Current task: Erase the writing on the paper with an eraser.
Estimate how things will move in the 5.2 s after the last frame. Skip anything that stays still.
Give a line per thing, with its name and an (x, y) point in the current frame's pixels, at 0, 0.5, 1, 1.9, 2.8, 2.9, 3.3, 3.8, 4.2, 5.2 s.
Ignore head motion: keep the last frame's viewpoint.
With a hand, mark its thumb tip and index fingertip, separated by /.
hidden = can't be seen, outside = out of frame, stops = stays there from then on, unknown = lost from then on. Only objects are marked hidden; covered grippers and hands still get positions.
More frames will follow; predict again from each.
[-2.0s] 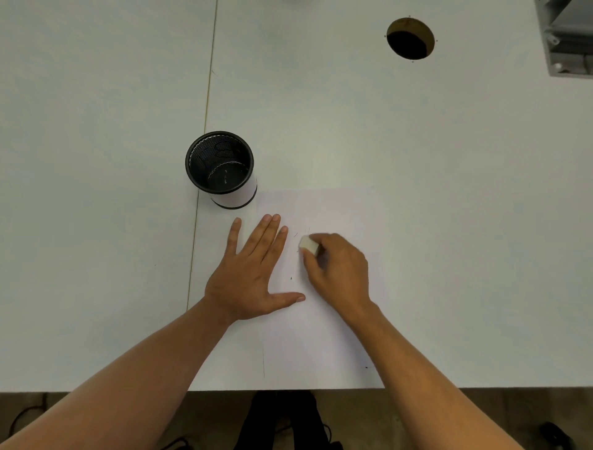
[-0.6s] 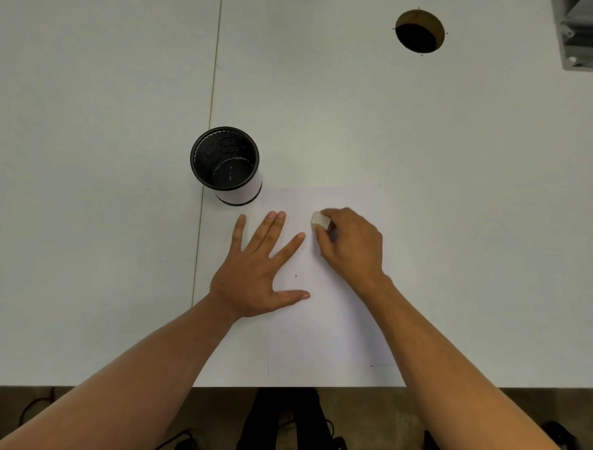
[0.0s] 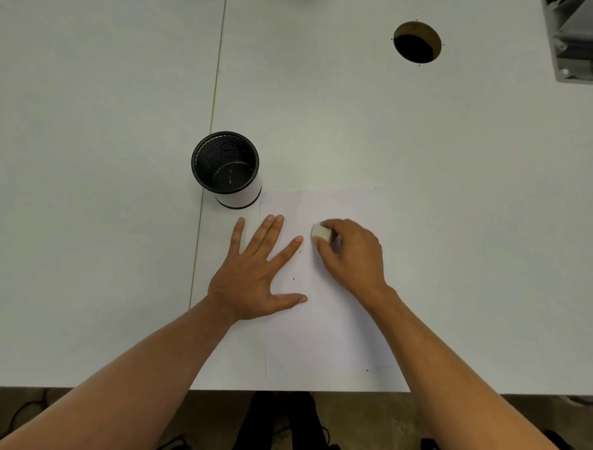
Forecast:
white eraser: (321, 233) (313, 243) (317, 223) (327, 222) (317, 231) (332, 229) (335, 221) (332, 227) (320, 235) (323, 225)
left hand: (303, 292)/(297, 233) (303, 292)/(297, 233) (303, 293)/(298, 234) (303, 292)/(295, 233) (304, 292)/(296, 234) (303, 292)/(297, 235) (304, 292)/(298, 235) (305, 292)/(283, 224) stops
right hand: (318, 235)/(320, 227) (308, 243)/(313, 234) (315, 221)/(319, 217) (322, 222)/(326, 217) (314, 233)/(317, 223) (329, 230)/(332, 225) (333, 221)/(336, 217) (331, 227)/(336, 224) (316, 234)/(321, 230) (322, 222)/(326, 223)

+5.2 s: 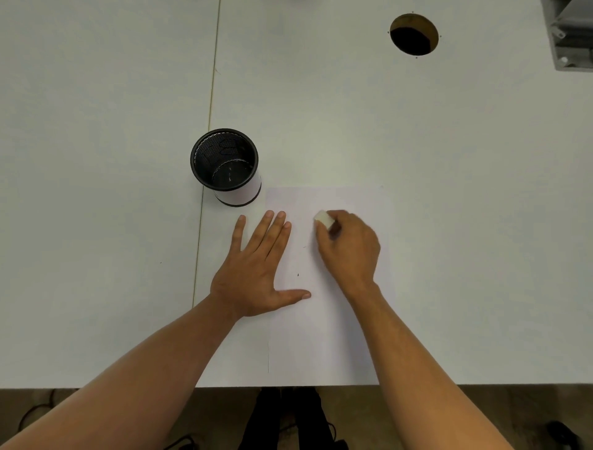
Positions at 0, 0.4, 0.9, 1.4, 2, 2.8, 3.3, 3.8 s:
white eraser: (324, 220) (318, 238) (321, 235) (305, 235) (307, 213) (327, 226) (325, 230) (346, 255)
right hand: (323, 217)/(326, 218) (314, 239)/(319, 234) (317, 236)/(321, 230) (300, 235)/(304, 229) (305, 210)/(309, 203) (325, 226)/(328, 222) (322, 230)/(326, 224) (345, 257)/(347, 252)

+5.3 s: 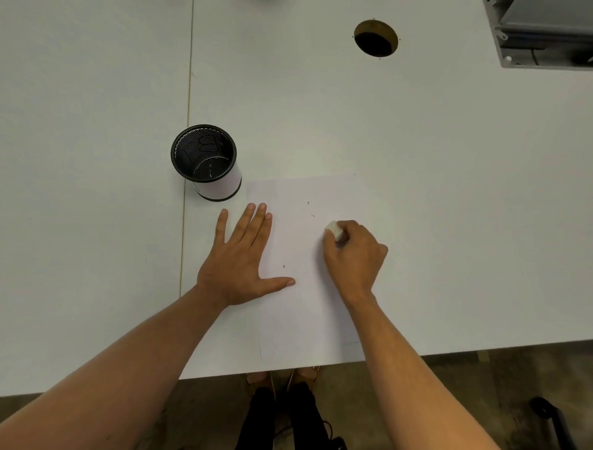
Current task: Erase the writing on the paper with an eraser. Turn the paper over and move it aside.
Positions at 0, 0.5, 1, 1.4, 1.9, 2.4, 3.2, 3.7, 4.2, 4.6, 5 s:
white eraser: (335, 230) (329, 233) (330, 229) (300, 243) (313, 246) (307, 253) (340, 229) (388, 237) (396, 239) stops
right hand: (336, 230)/(335, 231) (329, 231)/(329, 237) (330, 228)/(331, 230) (298, 244)/(301, 237) (307, 246)/(311, 242) (302, 255)/(307, 249) (335, 230)/(337, 229) (383, 236)/(384, 232) (392, 245)/(400, 237) (386, 242)/(402, 238) (341, 257)/(369, 244)

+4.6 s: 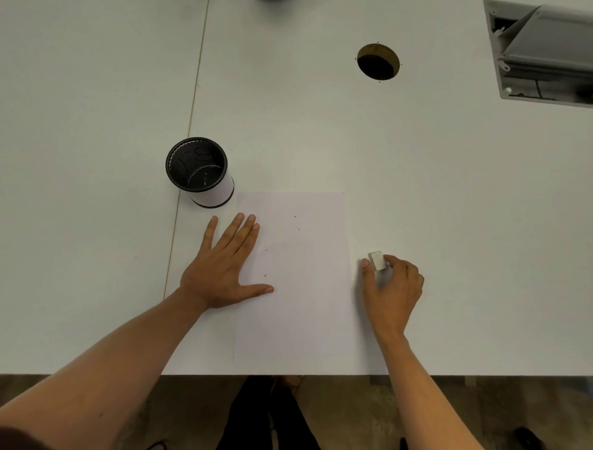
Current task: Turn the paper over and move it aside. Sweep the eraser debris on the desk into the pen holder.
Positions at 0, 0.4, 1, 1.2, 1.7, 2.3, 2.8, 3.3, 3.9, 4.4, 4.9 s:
white sheet of paper: (293, 276) (293, 276) (293, 276) (294, 276) (295, 292) (311, 290) (327, 291) (360, 297) (382, 223) (353, 172) (336, 173)
left hand: (270, 285)/(256, 224) (270, 284)/(255, 224) (270, 284)/(255, 226) (268, 286)/(253, 227) (261, 275)/(238, 236) (287, 262)/(279, 235) (316, 279)/(303, 238) (290, 272)/(285, 264) (218, 279)/(214, 263) (223, 280)/(214, 252) (226, 280)/(217, 253)
right hand: (366, 261)/(382, 259) (320, 272)/(350, 261) (314, 267)/(338, 258) (322, 273)/(342, 283) (322, 284)/(336, 264) (335, 295)/(345, 268) (352, 297)/(367, 270) (409, 305)/(427, 282) (436, 230)/(449, 218) (397, 172)/(405, 165) (371, 175)/(384, 166)

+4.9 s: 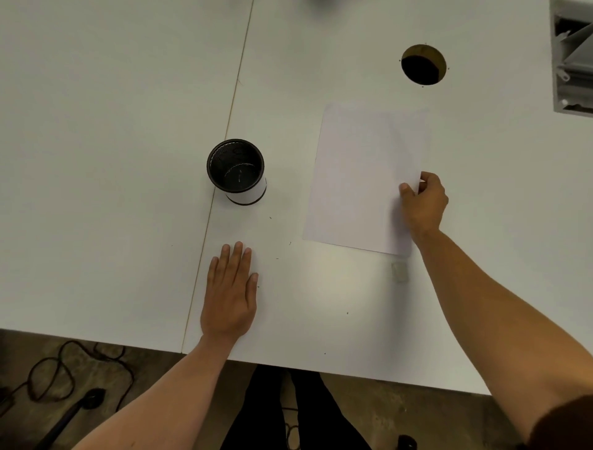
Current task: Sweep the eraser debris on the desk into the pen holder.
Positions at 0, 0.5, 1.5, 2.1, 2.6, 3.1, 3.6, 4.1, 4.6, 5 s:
left hand: (253, 276)/(246, 249) (250, 275)/(244, 249) (251, 277)/(244, 249) (254, 279)/(249, 250) (258, 284)/(255, 254) (285, 328)/(283, 284) (263, 329)/(252, 288) (275, 359)/(271, 314) (283, 385)/(279, 341) (269, 380)/(244, 334)
right hand: (403, 186)/(417, 177) (281, 232)/(289, 201) (267, 284)/(263, 236) (287, 297)/(291, 255) (302, 326)/(310, 281) (301, 350)/(331, 306) (322, 357)/(358, 321) (304, 360)/(333, 321) (275, 374)/(310, 337) (306, 383)/(343, 351)

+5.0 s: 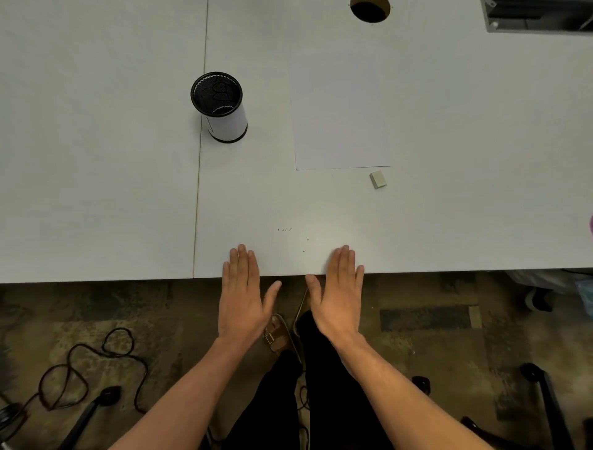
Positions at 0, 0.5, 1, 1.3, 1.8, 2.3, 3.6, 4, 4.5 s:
left hand: (278, 282)/(249, 250) (305, 275)/(293, 238) (290, 299)/(288, 268) (289, 281)/(290, 248) (296, 253)/(284, 214) (264, 230)/(251, 200) (292, 276)/(294, 244) (235, 153)/(198, 123) (231, 119)/(221, 118)
right hand: (311, 273)/(339, 249) (291, 259)/(306, 230) (300, 298)/(298, 266) (297, 280)/(295, 248) (294, 255)/(306, 219) (319, 227)/(335, 195) (294, 272)/(295, 236) (310, 225)/(327, 194) (330, 219)/(343, 188)

